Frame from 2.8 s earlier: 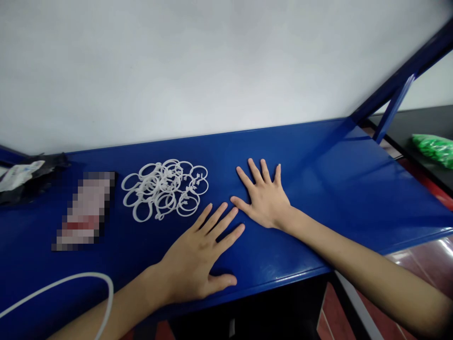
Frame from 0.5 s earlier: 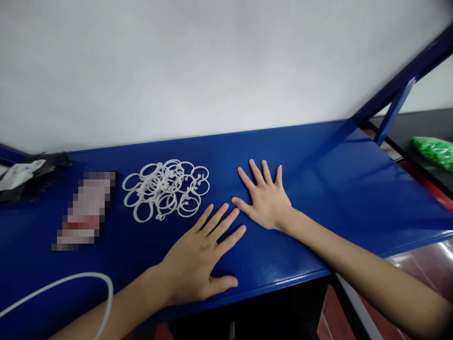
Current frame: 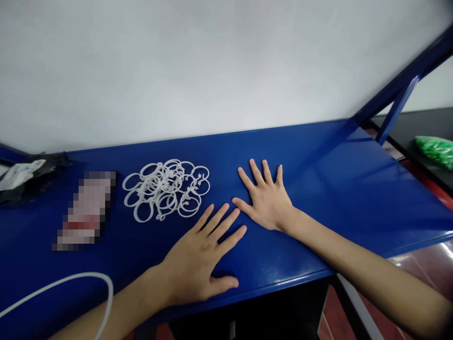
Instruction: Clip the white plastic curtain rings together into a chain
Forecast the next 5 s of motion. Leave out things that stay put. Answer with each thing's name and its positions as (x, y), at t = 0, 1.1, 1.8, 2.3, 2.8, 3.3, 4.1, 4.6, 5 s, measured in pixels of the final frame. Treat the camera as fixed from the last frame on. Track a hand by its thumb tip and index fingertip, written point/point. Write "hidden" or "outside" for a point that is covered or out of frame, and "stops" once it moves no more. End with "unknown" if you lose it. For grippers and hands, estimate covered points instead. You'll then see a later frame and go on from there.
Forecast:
white plastic curtain ring: hidden hidden hidden hidden hidden hidden (222, 207) (221, 216) (220, 218)
left hand: (234, 278)/(248, 229) (216, 214)/(225, 211) (219, 226)/(217, 232) (217, 221)/(223, 227) (215, 221)/(225, 223) (205, 197)/(201, 193) (220, 217)/(224, 217) (220, 217)/(223, 216) (220, 221)/(223, 221)
right hand: (233, 199)/(239, 167) (235, 211)/(213, 211) (232, 238)/(213, 228) (232, 240)/(219, 234) (231, 241)/(219, 231) (234, 208)/(224, 190) (235, 207)/(232, 207) (233, 219)/(226, 216) (233, 223)/(224, 219)

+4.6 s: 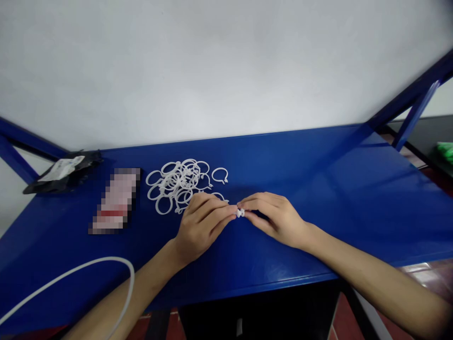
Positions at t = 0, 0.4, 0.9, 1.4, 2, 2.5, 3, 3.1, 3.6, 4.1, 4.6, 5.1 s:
white plastic curtain ring: (237, 210) (236, 211) (236, 215) (234, 223) (293, 166) (297, 165) stops
white plastic curtain ring: (220, 175) (220, 175) (220, 175) (220, 175) (220, 175) (247, 199) (246, 204) (247, 208) (249, 214) (251, 203) (291, 163) (287, 164)
white plastic curtain ring: (216, 200) (216, 200) (216, 200) (216, 200) (216, 200) (216, 200) (216, 200) (216, 200) (216, 200) (221, 201) (225, 203) (243, 204)
left hand: (234, 213)/(237, 211) (234, 216)/(237, 216) (233, 217)/(239, 221) (233, 224)/(240, 232) (225, 181)/(221, 180) (241, 205)/(243, 202) (244, 205)/(245, 205) (244, 207)/(247, 209) (240, 208)/(250, 218) (246, 204)/(254, 192) (233, 206)/(237, 201) (241, 207)/(246, 206)
right hand: (246, 215)/(239, 212) (246, 218)/(238, 214) (245, 222)/(239, 219) (243, 233)/(241, 232) (289, 167)/(292, 168) (252, 208)/(247, 198) (251, 212)/(250, 213) (252, 214)/(250, 217) (252, 217)/(253, 223) (253, 203)/(252, 205) (292, 160)/(294, 158) (254, 209)/(246, 196)

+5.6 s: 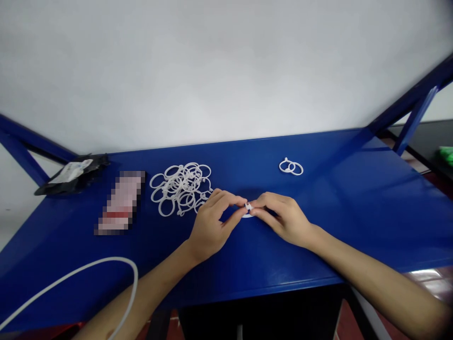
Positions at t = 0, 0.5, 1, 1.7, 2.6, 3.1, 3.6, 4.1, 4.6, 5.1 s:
white plastic curtain ring: (248, 211) (250, 217) (270, 172) (283, 159) stops
white plastic curtain ring: hidden (203, 206) (211, 200) (220, 193) (247, 205) (249, 212) (287, 168) (281, 168) stops
white plastic curtain ring: hidden hidden hidden hidden hidden hidden hidden (218, 188) (246, 204) (246, 202)
left hand: (244, 206)/(247, 205) (247, 212)/(255, 215) (216, 188)/(217, 177) (221, 194)/(228, 189) (243, 207)/(246, 203) (248, 213)/(251, 214) (217, 191)/(214, 182) (223, 193)/(228, 188) (241, 208)/(242, 208) (237, 201)/(238, 195)
right hand: (253, 212)/(248, 212) (255, 217)/(252, 220) (273, 178)/(268, 176) (286, 165)/(281, 162) (251, 209)/(250, 210) (254, 216)/(250, 219) (288, 159)/(285, 161) (279, 166)/(275, 167) (248, 201)/(245, 202) (249, 208)/(244, 200)

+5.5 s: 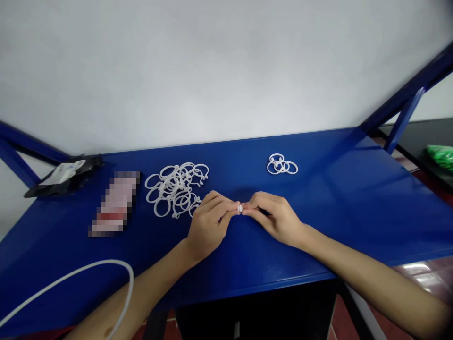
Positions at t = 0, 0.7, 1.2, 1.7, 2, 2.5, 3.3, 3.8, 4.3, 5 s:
white plastic curtain ring: (240, 208) (281, 162) (269, 163) stops
white plastic curtain ring: hidden hidden (198, 183) (212, 181) (233, 201) (239, 203) (240, 211) (239, 197) (266, 169) (262, 169)
white plastic curtain ring: hidden hidden hidden hidden (207, 188) (207, 188) (207, 188) (207, 188) (209, 188) (232, 201)
left hand: (236, 205)/(241, 210) (204, 184)/(205, 176) (204, 186)/(209, 178) (213, 186)/(219, 179) (231, 203)/(239, 195) (238, 203)/(238, 200) (237, 206)/(242, 215) (236, 199)/(234, 197) (215, 192)/(212, 185) (228, 202)/(230, 205)
right hand: (245, 213)/(245, 215) (278, 160)/(275, 159) (276, 166)/(275, 165) (255, 192)/(250, 182) (241, 209)/(234, 200) (243, 206)/(242, 206) (244, 213)/(245, 219) (246, 203)/(238, 195) (271, 164)/(271, 166) (249, 201)/(240, 190)

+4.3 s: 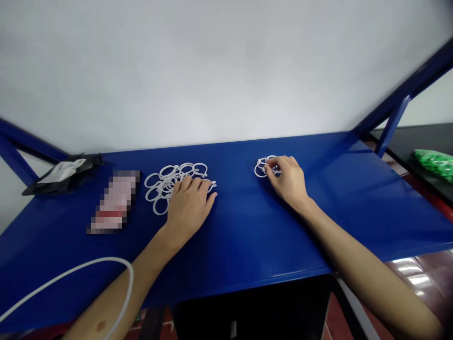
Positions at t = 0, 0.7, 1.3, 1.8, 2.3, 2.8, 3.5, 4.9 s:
white plastic curtain ring: (207, 187) (229, 199) (236, 206) (237, 203) (241, 194) (257, 163) (251, 163) (251, 163)
white plastic curtain ring: (200, 170) (200, 170) (200, 170) (200, 170) (200, 170) (199, 172) (234, 199) (255, 170)
left hand: (213, 192)/(210, 185) (225, 201)/(227, 204) (231, 201)/(235, 202) (236, 204)/(242, 199) (231, 197)/(239, 190) (201, 181)/(203, 179) (229, 199)/(232, 199) (197, 179)/(195, 180)
right hand: (267, 165)/(267, 166) (245, 200)/(237, 189) (238, 204)/(239, 206) (241, 205)/(241, 209) (246, 200)/(243, 201) (258, 165)/(255, 166) (241, 202)/(237, 195) (259, 165)/(259, 166)

